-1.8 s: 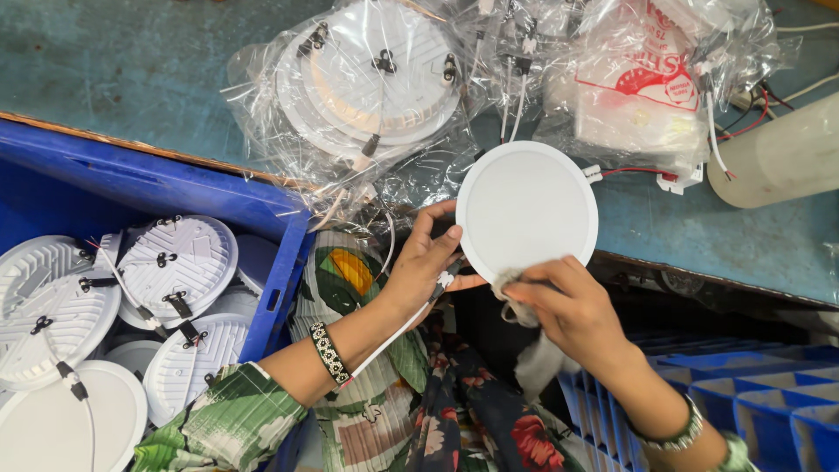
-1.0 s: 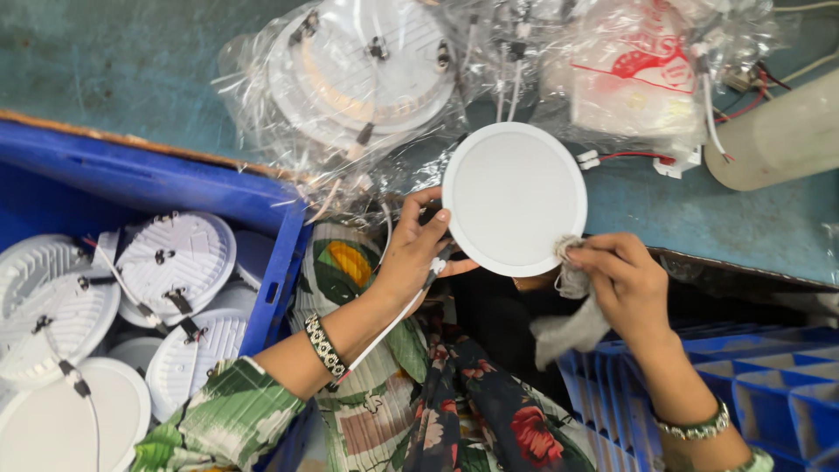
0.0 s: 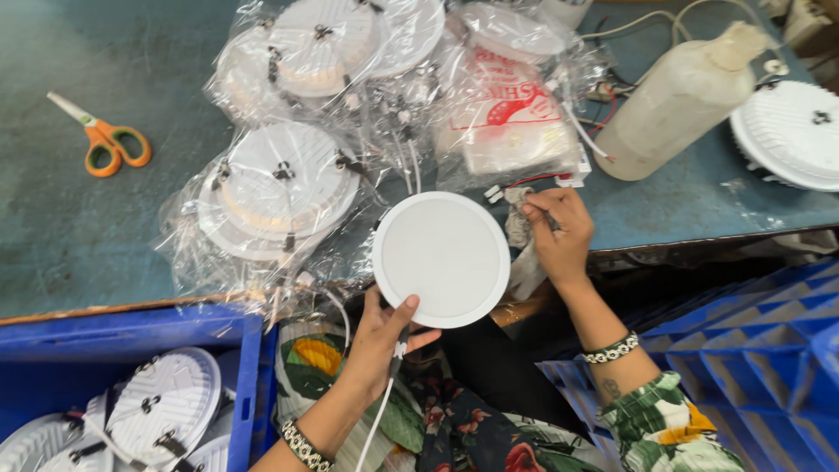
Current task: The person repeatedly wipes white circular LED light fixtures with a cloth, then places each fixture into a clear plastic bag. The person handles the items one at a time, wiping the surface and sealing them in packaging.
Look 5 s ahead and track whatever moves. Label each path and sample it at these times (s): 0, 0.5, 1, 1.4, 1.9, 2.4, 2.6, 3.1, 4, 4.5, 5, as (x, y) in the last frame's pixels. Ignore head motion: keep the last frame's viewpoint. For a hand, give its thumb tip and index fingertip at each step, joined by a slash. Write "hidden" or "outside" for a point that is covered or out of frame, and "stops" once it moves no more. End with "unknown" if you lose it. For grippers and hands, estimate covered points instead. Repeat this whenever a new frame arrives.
white round LED light fixture: (440, 260) (438, 262) (439, 262) (440, 267) (439, 267) (438, 266) (438, 266) (440, 266) (409, 197) (399, 203) (399, 203)
grey patterned wiping cloth: (524, 243) (574, 214) (567, 113) (567, 148) stops
clear plastic bag: hidden hidden hidden hidden hidden hidden hidden hidden (500, 152) (517, 153) (523, 159)
left hand: (413, 296)/(400, 283) (413, 299)/(413, 284) (413, 300)/(413, 285) (413, 302)/(409, 284) (409, 304)/(406, 283) (408, 305)/(405, 283) (409, 306)/(406, 282) (409, 308)/(408, 284) (401, 254)/(380, 264) (511, 210)/(502, 184) (495, 149)/(487, 149)
right hand: (524, 207)/(530, 199) (600, 140)/(608, 129) (545, 148)/(554, 124) (520, 178)/(532, 138) (505, 179)/(518, 176) (503, 152)/(512, 146) (490, 174)/(506, 158) (484, 170)/(502, 145) (515, 168)/(521, 161) (519, 178)/(531, 173) (499, 194)/(507, 180)

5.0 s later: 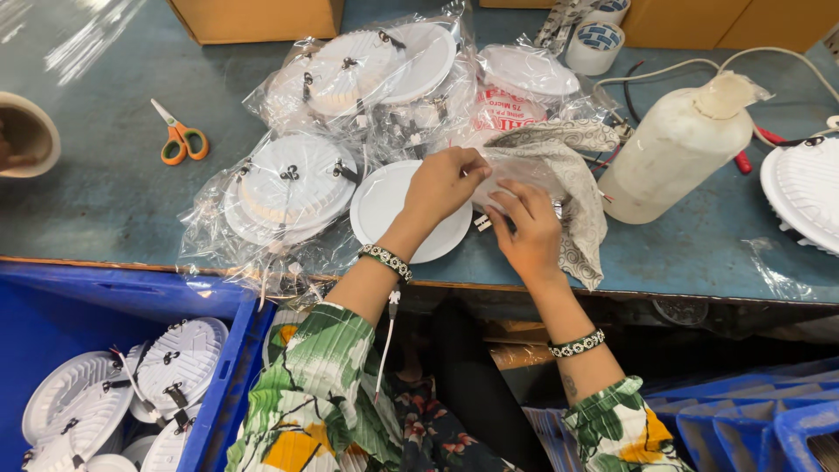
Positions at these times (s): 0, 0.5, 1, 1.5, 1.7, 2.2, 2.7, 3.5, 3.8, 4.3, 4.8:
clear plastic bag: (514, 181) (511, 172) (353, 164) (343, 327) (303, 315) (318, 337) (301, 355) (324, 359) (319, 368) (328, 386) (340, 417)
left hand: (488, 170)/(483, 169) (484, 174)/(480, 172) (234, 194)/(246, 186) (233, 290)/(244, 286) (186, 322)/(197, 308) (179, 359)/(196, 342) (299, 419)/(283, 395) (320, 403)/(321, 383) (327, 391)/(321, 375) (330, 413)/(343, 399) (324, 406)/(322, 399)
right hand: (488, 212)/(496, 199) (494, 200)/(498, 195) (505, 206)/(506, 188) (428, 289)/(442, 243) (420, 353)/(418, 316) (398, 366)/(386, 364) (351, 378)/(348, 392) (331, 388)/(334, 388) (334, 385)/(330, 379) (334, 412)/(349, 346) (365, 388)/(382, 381)

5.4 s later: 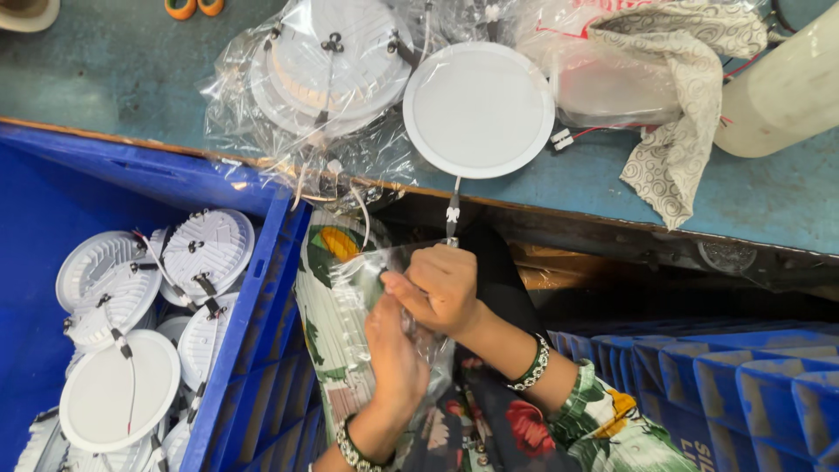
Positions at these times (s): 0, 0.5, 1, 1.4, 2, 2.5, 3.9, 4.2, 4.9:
clear plastic bag: (387, 315) (413, 312) (410, 291) (398, 311) (365, 311) (366, 317) (404, 307) (420, 333) (373, 305)
left hand: (383, 295)/(403, 300) (405, 311)/(419, 340) (372, 348)/(374, 335) (377, 339)/(385, 327) (393, 324)/(370, 323) (300, 313)/(289, 316) (541, 442)/(512, 423) (546, 453)/(523, 441) (434, 318)/(408, 313)
right hand: (373, 302)/(406, 303) (401, 282)/(433, 281) (362, 325)/(412, 312) (373, 349)/(391, 296) (374, 379)/(383, 318) (441, 321)/(468, 323) (401, 287)/(359, 262) (358, 297)/(353, 300) (399, 359)/(392, 358)

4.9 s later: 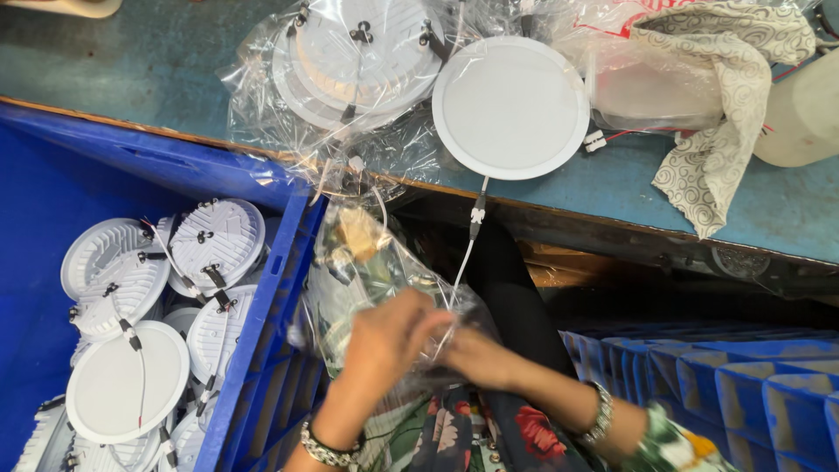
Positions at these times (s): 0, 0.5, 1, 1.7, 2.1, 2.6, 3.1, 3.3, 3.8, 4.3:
white round LED light fixture: (510, 108) (510, 108) (506, 97) (516, 310) (454, 315) (408, 290) (437, 299) (551, 371) (557, 427) (571, 390)
clear plastic bag: (387, 302) (394, 309) (391, 334) (361, 333) (359, 327) (401, 287) (435, 310) (564, 372) (575, 421) (580, 382)
left hand: (451, 319)/(425, 313) (324, 259)/(314, 265) (374, 307)/(348, 276) (383, 257)/(371, 254) (409, 246)/(400, 242) (521, 355)/(525, 347) (561, 444)/(563, 429) (527, 437)/(531, 426) (488, 339)/(490, 332) (522, 297)/(517, 297)
right hand: (412, 358)/(403, 355) (572, 233)/(556, 216) (529, 129)/(516, 119) (582, 312)/(568, 278) (487, 353)/(498, 302) (517, 345)/(464, 297) (449, 330)/(429, 290) (469, 375)/(448, 333) (459, 383)/(445, 337) (509, 324)/(495, 282)

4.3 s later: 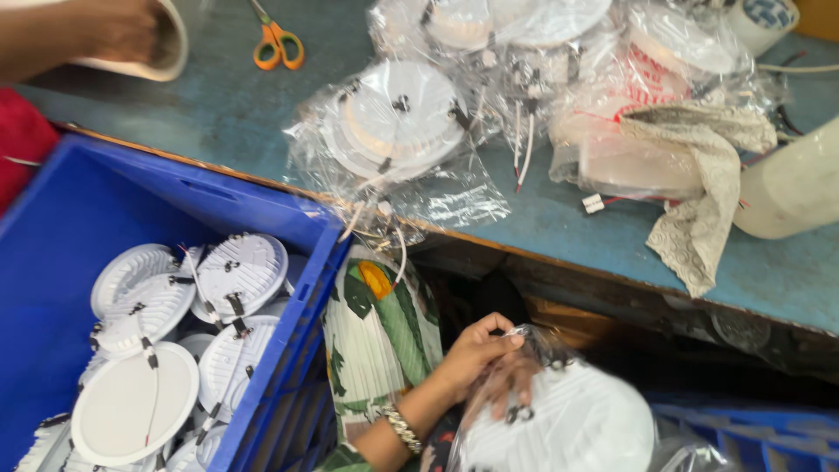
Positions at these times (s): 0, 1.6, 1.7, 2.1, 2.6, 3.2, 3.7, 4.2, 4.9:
white round LED light fixture: (560, 426) hidden hidden hidden hidden hidden hidden hidden (677, 3)
grey patterned wiping cloth: (711, 173) hidden hidden hidden hidden (649, 135) (699, 172) (681, 179) (567, 200)
clear plastic bag: (570, 423) hidden hidden hidden hidden hidden hidden hidden (680, 10)
white round LED light fixture: (144, 312) (144, 312) (144, 312) (144, 312) (144, 312) (154, 293) (79, 250) (461, 222) (490, 181)
left hand: (518, 338)/(513, 338) (498, 326)/(498, 323) (482, 329)/(482, 322) (181, 331)/(185, 310) (132, 288)/(129, 291) (171, 316)/(149, 303) (62, 285)/(74, 301) (393, 200)/(405, 209) (436, 167)/(446, 153)

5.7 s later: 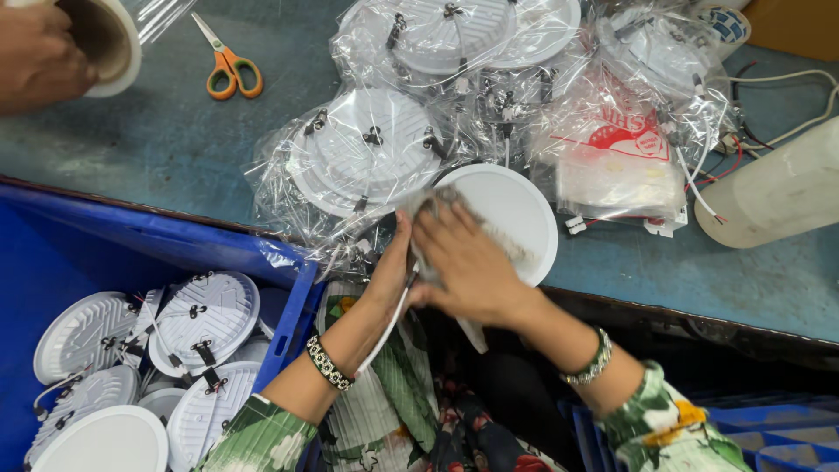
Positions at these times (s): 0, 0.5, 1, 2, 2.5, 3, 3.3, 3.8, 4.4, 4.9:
grey patterned wiping cloth: (461, 243) (465, 265) (514, 282) (500, 295) (530, 276) (615, 323) (742, 219) (750, 221) stops
white round LED light fixture: (490, 229) (487, 235) (484, 234) (484, 230) (484, 235) (487, 232) (485, 236) (476, 233) (497, 224) (507, 243)
clear plastic bag: hidden hidden hidden hidden hidden hidden hidden hidden (624, 198) (649, 227)
left hand: (400, 214)/(434, 212) (393, 219)/(439, 222) (430, 241)/(430, 210) (421, 238)/(425, 209) (428, 238)/(432, 209) (424, 233)/(431, 208) (425, 237)/(432, 211) (420, 241)/(421, 219) (457, 269)/(427, 226) (572, 330)/(552, 257)
right hand: (412, 295)/(420, 221) (432, 318)/(427, 241) (497, 250)/(512, 195) (474, 325)/(473, 280) (521, 230)/(523, 196) (684, 286)/(669, 279) (774, 208)/(811, 193) (632, 234)/(638, 226) (660, 221)/(661, 220) (753, 212)/(737, 208)

